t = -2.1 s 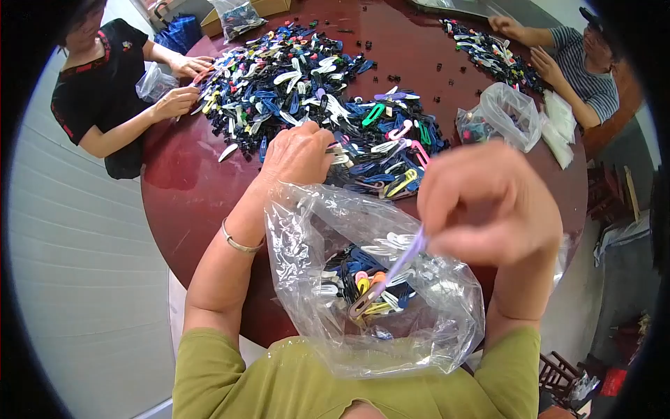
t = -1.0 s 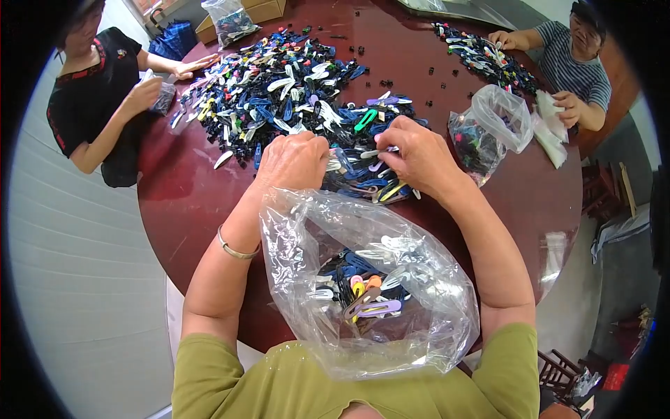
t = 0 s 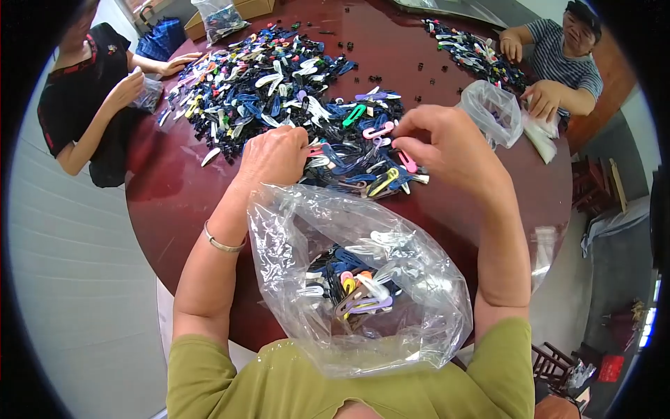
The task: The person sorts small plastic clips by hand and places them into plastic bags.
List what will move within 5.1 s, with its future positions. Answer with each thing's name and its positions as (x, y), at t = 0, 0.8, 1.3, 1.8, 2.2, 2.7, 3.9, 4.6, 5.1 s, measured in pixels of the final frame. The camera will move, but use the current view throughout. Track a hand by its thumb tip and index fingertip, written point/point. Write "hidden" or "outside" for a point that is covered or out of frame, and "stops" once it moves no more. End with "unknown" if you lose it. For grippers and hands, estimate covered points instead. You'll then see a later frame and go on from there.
bright pink hair clip: (407, 160) (402, 143) (392, 144) (377, 307) stops
bright pink hair clip: (315, 151) (315, 151) (315, 151) (315, 151) (315, 151) (314, 150) (340, 138) (366, 296) (366, 296)
dark blue hair clip: hidden hidden hidden (332, 155) (338, 152) (357, 300) hidden hidden hidden
left hand: (305, 149)/(298, 147) (303, 147)/(299, 146) (302, 146)/(298, 145) (305, 148)/(295, 149) (304, 151)/(296, 151) (300, 146)/(291, 144) (303, 147)/(297, 145) (316, 166)/(311, 161) (321, 178)/(315, 166)
right hand: (402, 146)/(403, 142) (413, 149)/(418, 149) (390, 144)/(391, 145) (347, 162)/(348, 156) (346, 160)/(348, 156) (368, 208)/(362, 204) (362, 140)/(366, 144) (369, 182)/(372, 174) (369, 171)/(370, 166)

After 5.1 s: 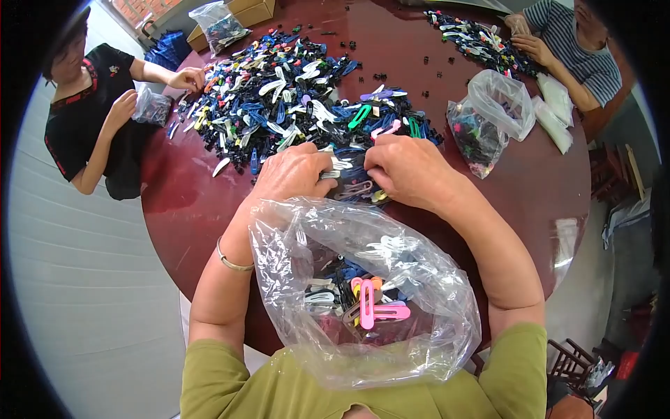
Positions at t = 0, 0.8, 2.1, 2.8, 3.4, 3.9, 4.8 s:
white hair clip: (340, 164) (340, 164) (336, 163) (335, 166) (350, 288) stops
left hand: (328, 184)/(322, 171) (322, 175)/(315, 169) (318, 161)/(315, 162) (315, 170)/(311, 166) stops
right hand: (376, 173)/(377, 168) (358, 172)/(362, 167) (346, 168)/(346, 161) (364, 172)/(362, 165) (406, 174)/(407, 174) (409, 170)/(404, 166) (388, 165)/(387, 160)

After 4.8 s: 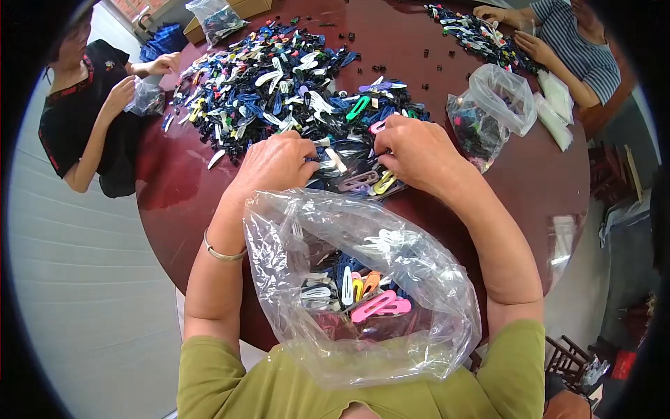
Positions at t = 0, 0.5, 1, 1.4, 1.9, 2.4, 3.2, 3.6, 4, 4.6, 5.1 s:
black hair clip: hidden hidden hidden (362, 209) (348, 295) (348, 295) (348, 295) (348, 295) (348, 295) hidden hidden
dark blue hair clip: hidden hidden hidden hidden (407, 173) (400, 212) (377, 308) stops
white hair clip: hidden hidden hidden hidden hidden hidden (405, 172) (405, 163) (400, 161) (346, 283) (346, 283)
left hand: (310, 167)/(307, 157) (310, 168)/(308, 159) (310, 168)/(307, 158) (314, 168)/(308, 158) (317, 182)/(308, 160) (316, 186)/(309, 163) (312, 166)/(306, 157) (312, 170)/(307, 157) (311, 171)/(307, 157) (309, 171)/(304, 162) (313, 160)/(310, 155)
right hand: (386, 158)/(385, 152) (400, 146)/(394, 141) (407, 163)/(409, 157) (405, 205)/(404, 203) (425, 169)/(422, 162) (407, 224)/(411, 210) (426, 177)/(426, 169) (431, 167)/(433, 164) (425, 183)/(422, 174) (398, 161)/(404, 156) (385, 197)/(392, 199)

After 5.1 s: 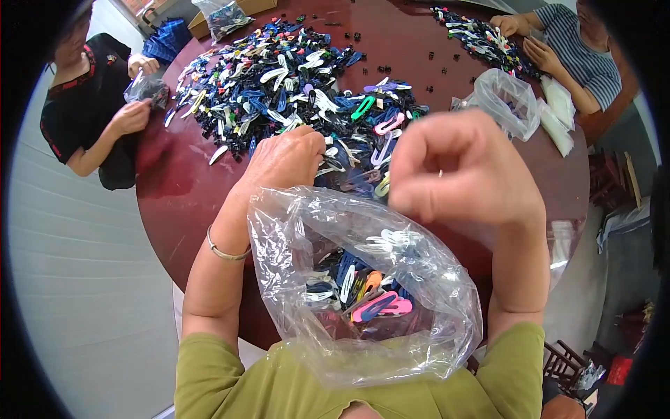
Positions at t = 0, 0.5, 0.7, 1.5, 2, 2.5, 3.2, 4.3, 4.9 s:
light pink hair clip: (389, 124) (389, 124) (387, 124) (366, 134) (372, 134) (378, 158) (362, 292) stops
lavender hair clip: (381, 150) (381, 150) (381, 150) (381, 150) (381, 150) (370, 153) (362, 156) (368, 301) (368, 301)
dark blue hair clip: hidden hidden hidden hidden hidden hidden hidden (373, 142) (371, 271)
brown hair clip: (360, 180) (360, 180) (360, 180) hidden hidden hidden hidden (353, 151) (356, 150)
left hand: (317, 158)/(314, 153) (317, 167)/(315, 163) (318, 172)/(316, 168) (352, 178)/(338, 119) (359, 167)/(351, 135) (357, 164)/(350, 140) (341, 146)/(335, 116) (339, 160)/(341, 143) (321, 144)/(305, 120)
right hand: (393, 197)/(401, 198) (403, 128)/(401, 116) (398, 129)/(392, 115) (383, 138)/(380, 129) (390, 121)/(388, 119) (406, 138)/(401, 133) (380, 162)/(390, 156) (383, 146)/(388, 141) (402, 245)/(400, 226)

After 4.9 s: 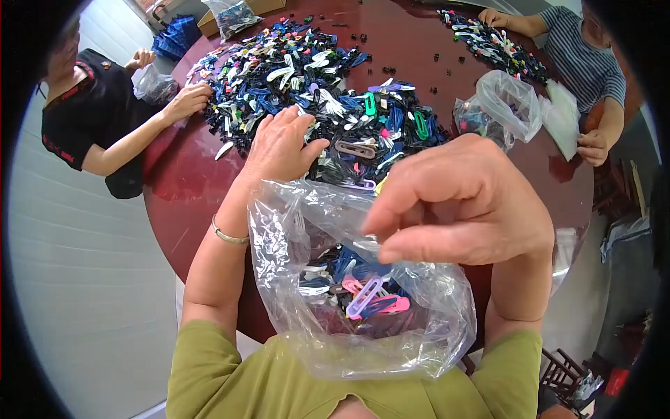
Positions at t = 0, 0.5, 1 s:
dark blue hair clip: (368, 268) (366, 294) (366, 294)
yellow hair clip: (381, 185) (381, 185) (371, 171)
left hand: (324, 141)/(309, 118) (277, 213)/(244, 156) (350, 197)/(319, 134)
right hand: (393, 239)/(391, 219) (418, 197)/(427, 155) (371, 183)/(386, 151)

